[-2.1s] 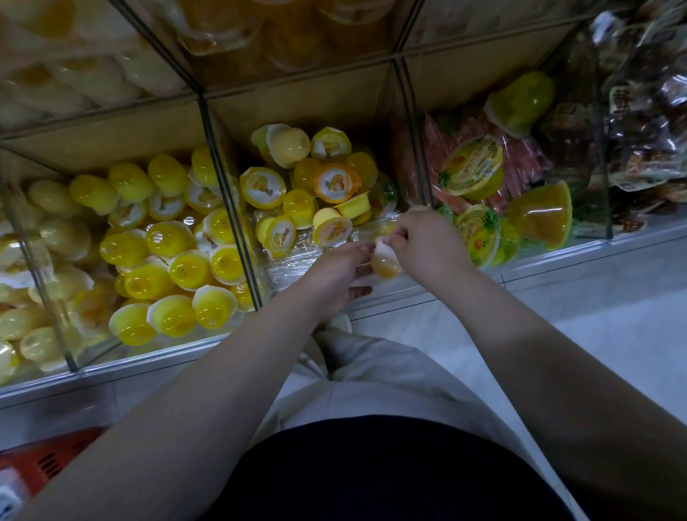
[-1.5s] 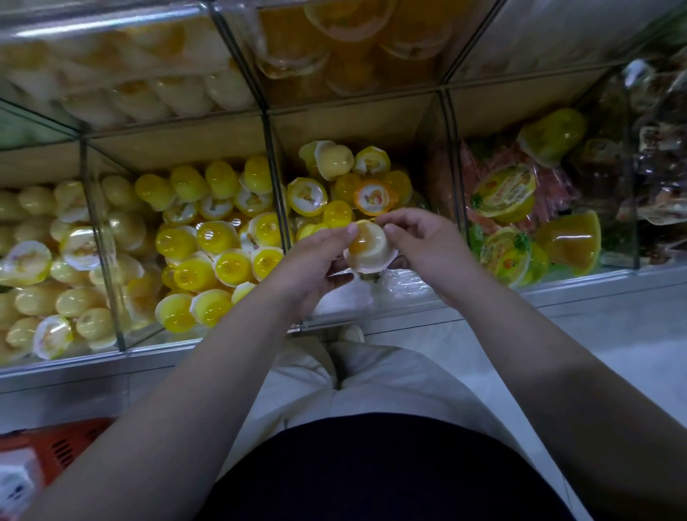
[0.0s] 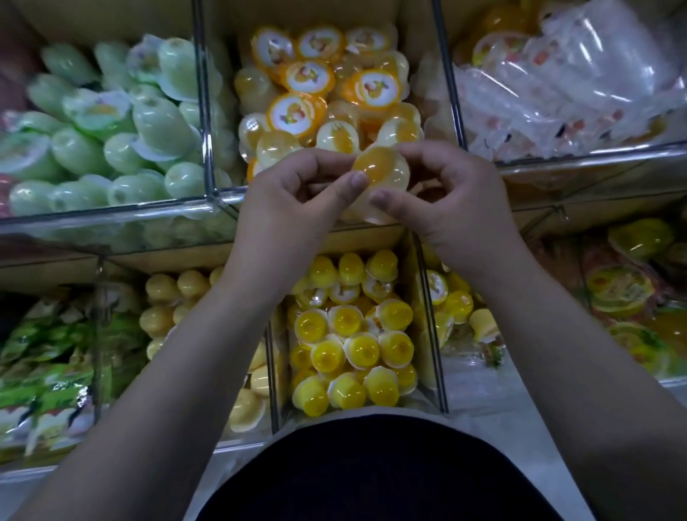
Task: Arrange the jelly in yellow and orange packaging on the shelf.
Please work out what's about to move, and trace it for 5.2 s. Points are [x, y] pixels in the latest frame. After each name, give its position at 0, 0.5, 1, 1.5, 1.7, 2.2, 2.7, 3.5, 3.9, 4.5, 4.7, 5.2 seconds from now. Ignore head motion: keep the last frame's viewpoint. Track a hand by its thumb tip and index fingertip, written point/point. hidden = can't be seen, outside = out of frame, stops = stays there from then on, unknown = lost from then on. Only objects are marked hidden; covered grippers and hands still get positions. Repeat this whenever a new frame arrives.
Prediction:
white jelly cup with orange filling: [380, 177] [346, 74] [304, 88] [311, 108] stops
left hand: [367, 173]/[365, 159] [335, 72]/[336, 40] [292, 97]/[293, 61] [272, 70]/[282, 46] [277, 55]/[290, 27] [350, 101]/[377, 72] [468, 177]/[472, 145] [493, 228]/[503, 219] [481, 248]/[485, 247] [472, 263]/[470, 265] [482, 275]/[486, 266] [480, 280]/[472, 263]
right hand: [365, 185]/[376, 155] [339, 83]/[350, 42] [300, 106]/[299, 61] [318, 36]/[308, 44] [355, 6]/[317, 25] [502, 84]/[426, 82] [640, 163]/[557, 155] [591, 225]/[554, 231] [539, 242]/[514, 253] [509, 263]/[503, 279] [494, 295]/[493, 285] [511, 270]/[507, 274]

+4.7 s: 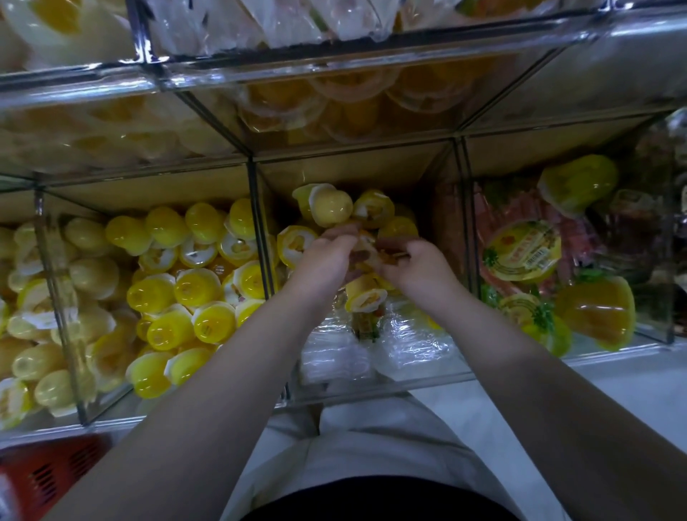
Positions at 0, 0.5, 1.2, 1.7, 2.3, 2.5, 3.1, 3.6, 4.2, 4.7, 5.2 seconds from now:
white jelly cup with orange filling: [365, 256] [369, 251] [294, 250] [123, 236] outside outside outside outside outside outside outside
left hand: [352, 236]/[362, 223] [341, 243]/[343, 219] [260, 243]/[270, 225] [84, 250]/[85, 215] outside outside outside outside outside unknown
right hand: [367, 261]/[367, 248] [387, 229]/[380, 235] [321, 248]/[292, 224] [105, 278]/[87, 201] outside outside outside outside outside unknown

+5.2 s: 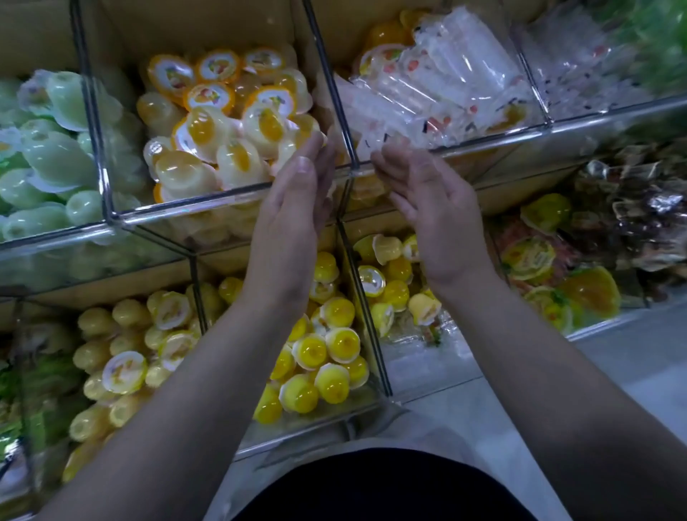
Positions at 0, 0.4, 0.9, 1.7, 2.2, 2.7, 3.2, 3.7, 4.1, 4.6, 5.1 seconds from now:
creamy pale yellow jelly cup: [386, 248] [386, 248] [386, 248] [386, 248] [386, 251] [360, 275] [295, 298] [269, 302] [248, 329] [188, 364] [176, 384]
left hand: [305, 163]/[323, 127] [366, 187]/[378, 166] [386, 209]/[391, 205] [375, 221]/[390, 228] [367, 233]/[384, 233] [345, 267]/[356, 254] [273, 296]/[291, 276] [244, 295]/[264, 284] [237, 314]/[240, 314] [162, 361]/[159, 365] [145, 394]/[150, 389]
right hand: [414, 154]/[381, 146] [468, 190]/[434, 186] [458, 207]/[434, 217] [401, 218]/[392, 235] [406, 228]/[394, 235] [371, 260]/[360, 250] [304, 283]/[299, 278] [279, 285]/[269, 279] [243, 303]/[234, 310] [175, 364]/[180, 349] [177, 385]/[184, 355]

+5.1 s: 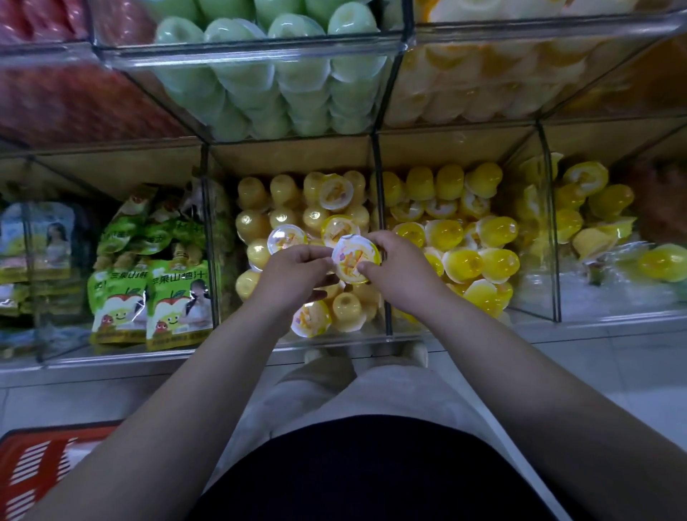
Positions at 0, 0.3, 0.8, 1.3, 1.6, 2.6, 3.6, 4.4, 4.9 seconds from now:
creamy pale yellow jelly cup: [355, 259] [340, 264] [332, 261] [308, 259] [290, 248] [303, 269] stops
left hand: [332, 261]/[341, 256] [317, 266]/[326, 263] [311, 266]/[314, 269] [291, 237]/[293, 252] [287, 254]/[281, 237] [286, 217]/[294, 197] [473, 146]/[482, 118] [601, 175]/[595, 162] [594, 206]/[596, 205]
right hand: [357, 260]/[358, 235] [346, 270]/[345, 239] [336, 256]/[339, 239] [320, 259]/[324, 252] [308, 266]/[303, 262] [326, 213]/[315, 210] [572, 144]/[521, 138] [647, 184]/[609, 183] [643, 200]/[620, 203]

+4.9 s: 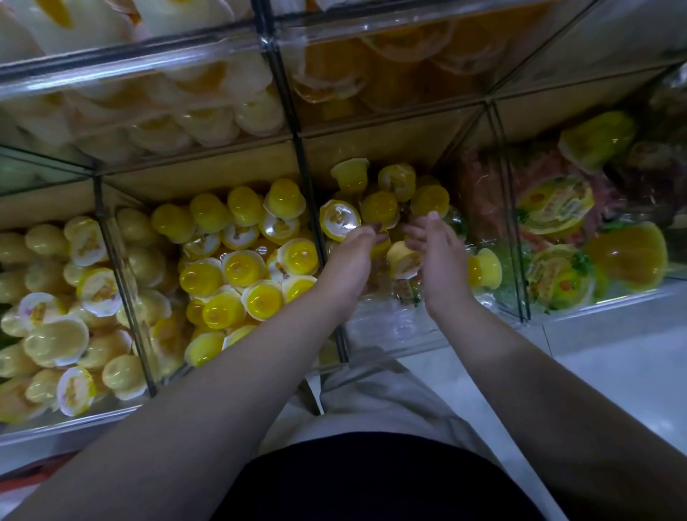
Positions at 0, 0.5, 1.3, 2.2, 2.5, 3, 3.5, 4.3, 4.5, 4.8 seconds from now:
creamy pale yellow jelly cup: [404, 259] [399, 256] [364, 250] [111, 309] [35, 302] [79, 291] [88, 292] stops
left hand: [375, 227]/[387, 222] [380, 247]/[387, 242] [339, 239]/[359, 235] [84, 285]/[105, 303] [26, 299]/[49, 282] [92, 307]/[80, 255] [45, 277]/[54, 248] [71, 235]/[114, 206] [135, 220]/[170, 192] [207, 203]/[230, 179]
right hand: [430, 213]/[409, 219] [403, 266]/[398, 236] [377, 219]/[357, 242] [122, 270]/[88, 271] [57, 288]/[32, 281] [80, 296]/[75, 271] [51, 269]/[50, 262] [152, 242]/[163, 215] [212, 231]/[217, 203] [282, 215]/[275, 193]

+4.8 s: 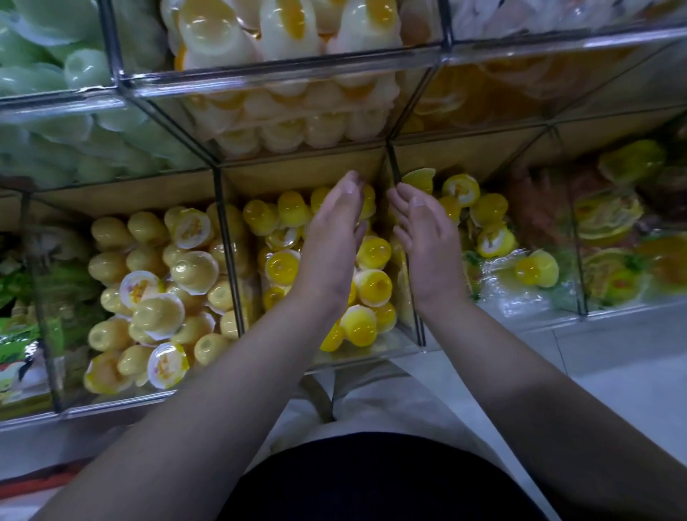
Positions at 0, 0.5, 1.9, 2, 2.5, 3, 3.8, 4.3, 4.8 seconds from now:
bright yellow jelly cup: hidden [460, 272] [460, 272] [460, 272] [468, 273] [489, 264] [485, 206] [493, 137] [450, 4]
left hand: [348, 185]/[352, 171] [401, 191]/[403, 180] unknown
right hand: [412, 198]/[394, 183] [466, 201]/[444, 188] [439, 256]/[432, 251] [439, 257]/[432, 252] [435, 299]/[423, 269] [442, 299]/[444, 264] [443, 237]/[445, 199] [452, 186]/[447, 146] [423, 130]/[424, 60]

